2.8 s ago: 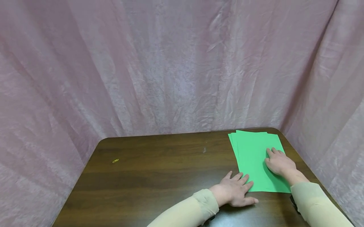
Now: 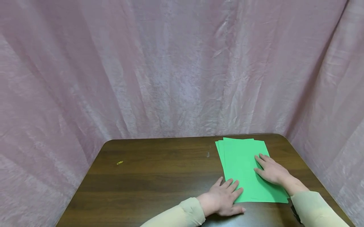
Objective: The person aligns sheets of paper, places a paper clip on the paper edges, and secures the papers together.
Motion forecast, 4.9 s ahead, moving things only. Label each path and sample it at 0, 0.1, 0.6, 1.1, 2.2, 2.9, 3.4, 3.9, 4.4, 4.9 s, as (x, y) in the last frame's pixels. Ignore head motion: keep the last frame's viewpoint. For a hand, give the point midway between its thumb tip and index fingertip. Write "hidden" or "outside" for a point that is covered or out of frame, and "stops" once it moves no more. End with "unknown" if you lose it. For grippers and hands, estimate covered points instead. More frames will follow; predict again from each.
stack of green paper sheets: (249, 168) (247, 168) (244, 169) (240, 170) (228, 172) (220, 172) (219, 173) (218, 174) (213, 175) (206, 176)
right hand: (252, 162) (251, 163) (247, 163) (244, 163) (233, 166) (226, 167) (224, 168) (224, 169) (228, 178) (220, 179)

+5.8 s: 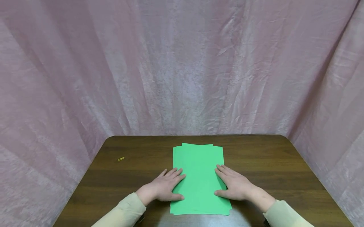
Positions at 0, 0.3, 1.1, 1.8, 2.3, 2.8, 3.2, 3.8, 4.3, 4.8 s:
stack of green paper sheets: (199, 177) (199, 177) (199, 177) (199, 177) (199, 177) (198, 175) (199, 172) (199, 170) stops
left hand: (183, 185) (184, 175) (163, 169) (163, 179) unknown
right hand: (213, 179) (214, 174) (231, 170) (231, 179) (228, 181) (227, 182) (224, 182) (222, 183) (221, 184) unknown

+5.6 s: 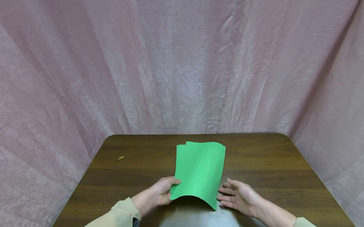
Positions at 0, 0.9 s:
right hand: (223, 181) (219, 172)

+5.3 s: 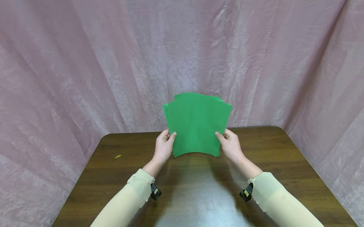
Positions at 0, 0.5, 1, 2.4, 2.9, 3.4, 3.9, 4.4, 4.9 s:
stack of green paper sheets: (197, 125) (197, 128) (198, 128) (198, 130) (198, 131) (197, 130) (198, 131) stops

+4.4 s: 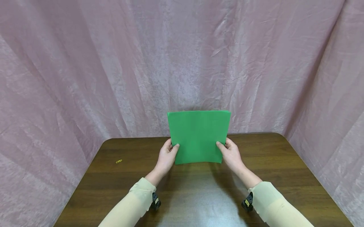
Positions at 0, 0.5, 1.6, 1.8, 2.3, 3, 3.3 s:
stack of green paper sheets: (198, 138) (199, 139) (200, 138) (200, 137) (198, 137) (199, 147) (200, 154)
left hand: (177, 141) (178, 141) (179, 142) (179, 143) (179, 142) (179, 147) (180, 154)
right hand: (214, 141) (215, 141) (214, 141) (213, 141) (214, 140) (216, 147) (216, 153)

